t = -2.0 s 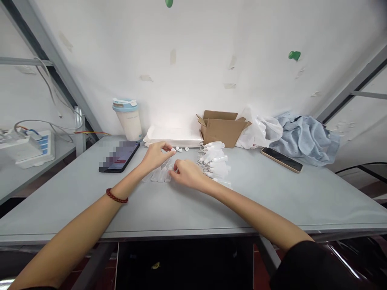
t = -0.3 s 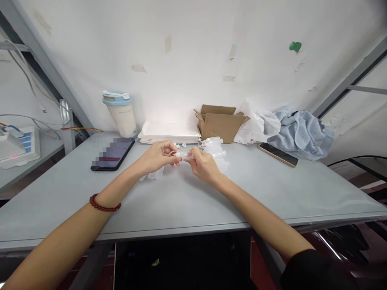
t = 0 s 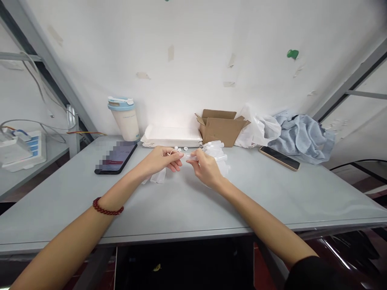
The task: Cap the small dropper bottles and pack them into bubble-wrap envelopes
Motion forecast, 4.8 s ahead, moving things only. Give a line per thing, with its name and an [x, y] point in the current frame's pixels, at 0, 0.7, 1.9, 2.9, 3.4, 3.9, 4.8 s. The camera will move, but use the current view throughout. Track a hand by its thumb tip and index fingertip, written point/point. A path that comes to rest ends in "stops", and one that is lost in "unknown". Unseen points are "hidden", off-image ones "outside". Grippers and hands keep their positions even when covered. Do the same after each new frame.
small translucent dropper bottle: [188, 159] [188, 159] [189, 158] [195, 162] [197, 162] [203, 163] [215, 156]
white needle-tip cap: [181, 156] [183, 157] [183, 157] [189, 162] [190, 163] [198, 165] [207, 156]
left hand: [187, 156]/[182, 163] [187, 154]/[182, 166] [185, 154]/[183, 165] [190, 159]/[181, 173] [191, 164]/[188, 169] [195, 164]/[190, 174] [179, 152]/[180, 152]
right hand: [189, 160]/[190, 159] [189, 160]/[190, 159] [190, 159]/[192, 159] [195, 151]/[196, 159] [194, 152]/[198, 162] [201, 152]/[209, 165] [218, 153]/[223, 155]

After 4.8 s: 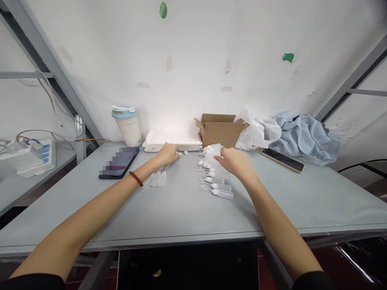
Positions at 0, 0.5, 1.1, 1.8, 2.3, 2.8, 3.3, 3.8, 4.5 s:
small translucent dropper bottle: [163, 180] [163, 180] [161, 179] [190, 163] stops
white needle-tip cap: [180, 153] [179, 154] [166, 152] [174, 160] [179, 165] [180, 166] [180, 162] [182, 162] [183, 166]
left hand: [179, 156]/[181, 156] [180, 151]/[178, 154] [169, 153]/[167, 153] [177, 161]/[176, 164] [182, 160]/[175, 171] [184, 165]/[180, 170] [182, 159]/[180, 170] [184, 163]/[183, 168] [185, 164]/[179, 175]
right hand: [217, 156]/[223, 158] [190, 164]/[193, 170] [162, 176]/[167, 182] [188, 166]/[194, 169] [187, 168]/[189, 165] [186, 169]/[189, 166] [186, 167]/[190, 164] [187, 158]/[190, 168] [189, 158]/[190, 166]

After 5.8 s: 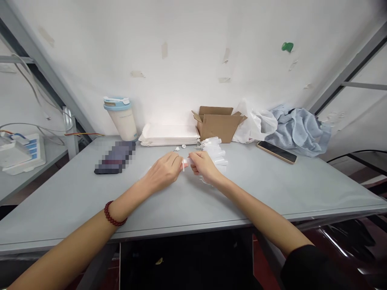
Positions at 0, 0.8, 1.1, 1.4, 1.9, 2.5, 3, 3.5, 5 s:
small translucent dropper bottle: [190, 163] [191, 160] [205, 153] [213, 151] [215, 152] [206, 155] [188, 163] stops
white needle-tip cap: [184, 162] [185, 161] [197, 154] [204, 153] [206, 153] [199, 156] [194, 165] [194, 165] hidden
small translucent dropper bottle: [155, 173] [155, 173] [155, 173] [155, 173] [155, 173] [155, 173] [155, 173] [154, 172] [186, 155]
white needle-tip cap: [177, 148] [177, 148] [177, 148] [178, 148] [177, 147] [135, 131] [143, 132] [146, 133] [179, 156]
left hand: [186, 163]/[180, 169] [186, 163]/[180, 172] [176, 154]/[176, 157] [177, 151]/[176, 153] [177, 149]/[175, 151] [134, 131]/[133, 129] [142, 134]/[143, 134] [150, 134]/[150, 136] [182, 153]/[177, 162]
right hand: [189, 155]/[197, 161] [187, 152]/[198, 161] [199, 149]/[205, 154] [212, 155]/[216, 154] [217, 159]/[220, 155] [208, 156]/[210, 154] [178, 198]/[183, 204] [157, 174]/[166, 175] [185, 157]/[185, 155]

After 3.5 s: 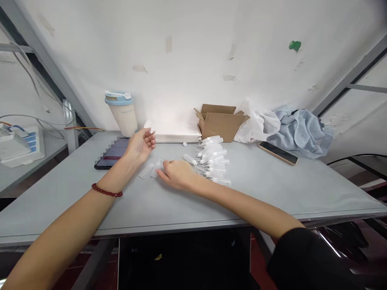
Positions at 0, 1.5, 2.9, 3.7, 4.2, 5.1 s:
small translucent dropper bottle: [156, 169] [188, 153] [191, 152] [191, 151] [190, 153] [193, 156]
white needle-tip cap: [150, 130] [183, 154] [187, 152] [186, 151] [186, 152] [190, 156]
left hand: [153, 130]/[153, 133] [184, 151]/[180, 159] [187, 149]/[185, 157] [186, 148]/[183, 159] [186, 153]/[185, 158] [189, 154]/[185, 165]
right hand: [159, 171]/[168, 173] [187, 155]/[188, 153] [189, 153]/[190, 150] [189, 153]/[190, 150] [191, 155]/[187, 153] [191, 151]/[193, 157]

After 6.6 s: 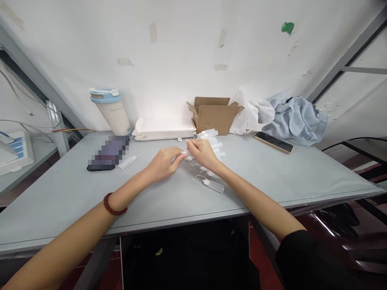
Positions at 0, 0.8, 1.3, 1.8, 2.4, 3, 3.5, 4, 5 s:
small translucent dropper bottle: [127, 162] [127, 162] [127, 162] [127, 162] [135, 164] [170, 157] [182, 146] [183, 144] [179, 148]
white needle-tip cap: [180, 139] [181, 139] [178, 144] [142, 151] [144, 156] [170, 147] [177, 148] [177, 148] [173, 147]
left hand: [186, 154]/[184, 161] [175, 143]/[183, 140] [176, 146]/[180, 146] [141, 153]/[136, 154] [141, 160]/[141, 157] [174, 150]/[168, 149] [182, 151]/[178, 149] [181, 150]/[178, 148] [174, 146]/[172, 155]
right hand: [187, 140]/[193, 153] [186, 151]/[188, 151] [183, 153]/[186, 153] [182, 153]/[185, 154] [182, 154]/[185, 156] [169, 163]/[175, 160] [179, 151]/[181, 141] [182, 149]/[181, 139] [183, 150]/[174, 148]

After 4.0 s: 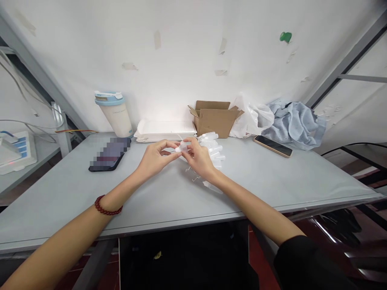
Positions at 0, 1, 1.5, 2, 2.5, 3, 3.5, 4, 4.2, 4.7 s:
left hand: [181, 152]/[179, 150] [175, 148]/[172, 157] [176, 149]/[164, 161] [177, 153]/[176, 155] [177, 147]/[170, 161] [179, 153]/[177, 157] [179, 151]/[174, 161] [178, 148]/[178, 159] [178, 148]/[176, 160] [178, 150]/[172, 163]
right hand: [182, 151]/[182, 142] [184, 153]/[175, 150] [185, 153]/[174, 151] [183, 153]/[177, 149] [184, 153]/[175, 150] [182, 154]/[177, 150] [182, 153]/[176, 150] [180, 151]/[182, 150] [180, 153]/[179, 149] [180, 153]/[178, 152]

